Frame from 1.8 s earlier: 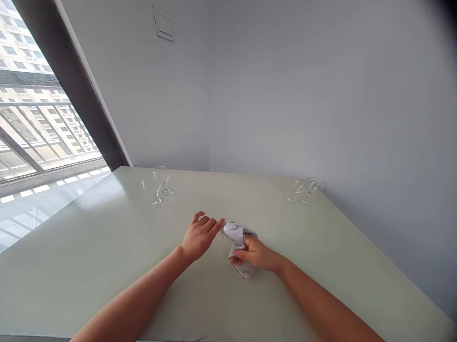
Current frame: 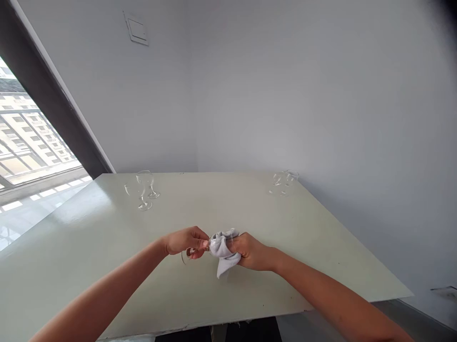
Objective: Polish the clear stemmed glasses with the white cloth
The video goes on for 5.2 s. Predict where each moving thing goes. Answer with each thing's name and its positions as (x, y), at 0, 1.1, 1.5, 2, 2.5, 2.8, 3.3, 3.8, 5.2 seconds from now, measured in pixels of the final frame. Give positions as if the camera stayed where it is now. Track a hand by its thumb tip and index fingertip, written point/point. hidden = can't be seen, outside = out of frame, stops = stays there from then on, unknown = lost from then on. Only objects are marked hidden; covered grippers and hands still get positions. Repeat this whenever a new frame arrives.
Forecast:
white cloth: (224, 252) (225, 252) (237, 242) (230, 226) (236, 216) (232, 210) (224, 214) (222, 230) (225, 221)
clear stemmed glass: (214, 245) (222, 235) (223, 244) (223, 236) (228, 225) (229, 216) (233, 203) (224, 209) (209, 201)
left hand: (210, 242)/(205, 253) (212, 238)/(214, 234) (213, 244)/(213, 253) (217, 236)/(216, 243) (222, 230)/(222, 232) (224, 221)/(222, 219) (222, 215)/(217, 207) (228, 212)/(227, 203) (216, 202)/(213, 202)
right hand: (229, 262)/(228, 264) (229, 246)/(227, 244) (244, 246)/(234, 250) (233, 248)/(222, 238) (245, 208)/(241, 208) (244, 208)/(242, 207) (227, 214)/(224, 212) (228, 216)/(221, 220) (231, 214)/(228, 212)

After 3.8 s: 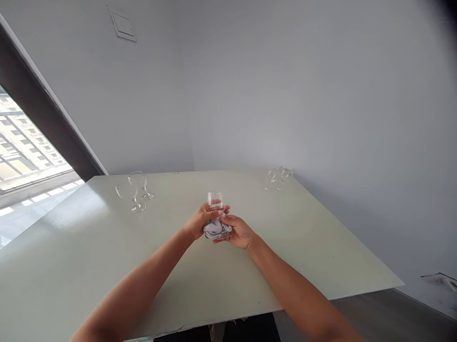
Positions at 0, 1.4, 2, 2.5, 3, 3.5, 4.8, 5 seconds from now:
white cloth: (217, 229) (219, 220) (211, 253) (211, 253) (211, 253) (211, 253) (240, 213) (243, 210)
clear stemmed glass: (216, 208) (201, 201) (194, 189) (231, 191) (259, 180) stops
clear stemmed glass: (129, 195) (129, 195) (129, 195) (129, 195) (129, 195) (129, 195) (201, 192) (208, 201)
left hand: (221, 211)/(221, 202) (210, 201)/(206, 201) (205, 196)/(189, 187) (227, 206)/(217, 184) (203, 227)/(204, 220) (193, 220)/(194, 216) (200, 202)/(199, 196) (206, 211)/(205, 206)
right hand: (222, 215)/(215, 219) (225, 212)/(222, 210) (219, 224)/(218, 216) (233, 200)/(232, 198) (254, 189)/(253, 190) (250, 199)/(252, 201) (250, 195)/(241, 199) (254, 196)/(243, 196)

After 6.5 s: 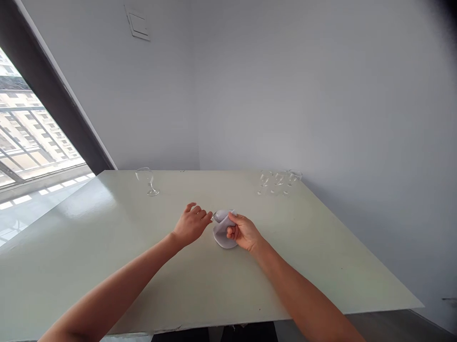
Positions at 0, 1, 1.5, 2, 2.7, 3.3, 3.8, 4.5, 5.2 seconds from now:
white cloth: (224, 230) (227, 230) (225, 230) (245, 202) (221, 217) (211, 220) (209, 244) (203, 236) (201, 238)
clear stemmed glass: (219, 217) (220, 219) (215, 228) (214, 228) (216, 230) (202, 215) (201, 213) (181, 218) (181, 214)
left hand: (211, 221)/(213, 217) (212, 223)/(214, 221) (212, 232)/(209, 241) (205, 234)/(210, 243) (211, 239)/(213, 234) (204, 231)/(202, 232) (204, 227)/(203, 214) (189, 212)/(185, 208) (190, 213)/(192, 213)
right hand: (230, 212)/(227, 217) (230, 212)/(228, 221) (226, 237)/(224, 239) (251, 211)/(247, 216) (232, 208)/(230, 219) (208, 231)/(202, 229) (210, 230)/(209, 236) (211, 243)/(202, 248) (206, 244)/(196, 240)

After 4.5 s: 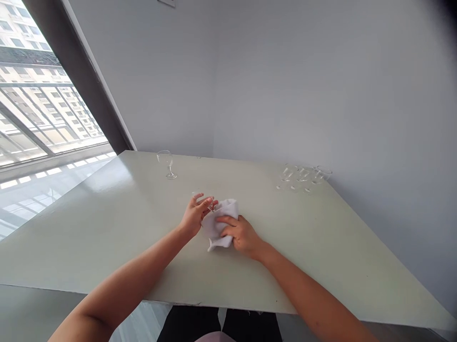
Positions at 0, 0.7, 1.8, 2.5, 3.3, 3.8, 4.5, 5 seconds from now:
white cloth: (221, 223) (219, 225) (205, 258) (205, 258) (205, 258) (213, 268) (229, 226) (230, 215)
clear stemmed glass: (205, 204) (208, 199) (212, 204) (273, 177) stops
clear stemmed glass: (166, 163) (166, 163) (166, 163) (166, 163) (166, 163) (184, 173) (213, 189) (222, 200)
left hand: (210, 199)/(205, 195) (212, 200)/(213, 200) (221, 214)/(207, 193) (220, 214)/(220, 201) (178, 184)/(173, 179) unknown
right hand: (230, 231)/(222, 235) (226, 232)/(216, 227) (222, 217)/(218, 208) (266, 183)/(265, 181) (210, 244)/(206, 234) (203, 248)/(210, 237) (242, 203)/(243, 204) (245, 202)/(238, 198)

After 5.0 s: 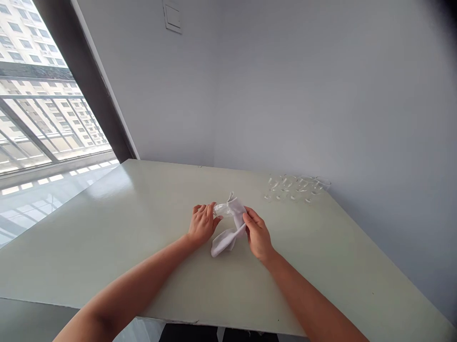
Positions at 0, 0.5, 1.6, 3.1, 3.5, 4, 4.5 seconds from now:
white cloth: (231, 226) (224, 235) (254, 225) (232, 237) (227, 237) (233, 240) (230, 236)
clear stemmed glass: (223, 210) (227, 221) (223, 209) (228, 225) (227, 221) (231, 223) (229, 220)
left hand: (221, 217)/(218, 206) (218, 218)/(223, 207) (218, 213)/(214, 207) (224, 231)/(217, 231) (221, 221)/(224, 216) (223, 227)/(222, 229) (220, 220)/(224, 217)
right hand: (246, 213)/(239, 208) (230, 230)/(222, 220) (268, 201)/(265, 204) (232, 241)/(228, 239) (233, 226)/(231, 223) (234, 235)/(231, 233) (237, 227)/(227, 224)

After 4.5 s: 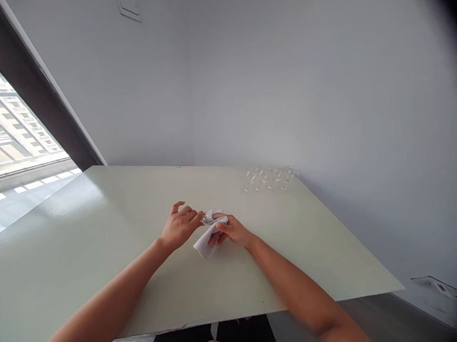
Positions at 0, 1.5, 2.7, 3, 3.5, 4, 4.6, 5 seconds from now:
white cloth: (211, 234) (218, 230) (212, 233) (217, 224) (213, 210) (220, 208) (213, 207) (209, 228)
clear stemmed glass: (208, 218) (213, 218) (209, 222) (209, 221) (205, 218) (216, 214) (197, 197) (210, 207)
left hand: (200, 219)/(204, 216) (204, 225)/(203, 226) (202, 225)/(201, 226) (202, 224)/(196, 234) (197, 222)/(195, 228) (207, 222)/(209, 219) (195, 208)/(202, 208) (209, 218)/(209, 213)
right hand: (216, 224)/(207, 222) (222, 226)/(218, 225) (214, 235)/(206, 227) (221, 225)/(211, 220) (211, 231)/(201, 218) (232, 199)/(220, 203) (213, 221)/(206, 208) (204, 228)/(201, 220)

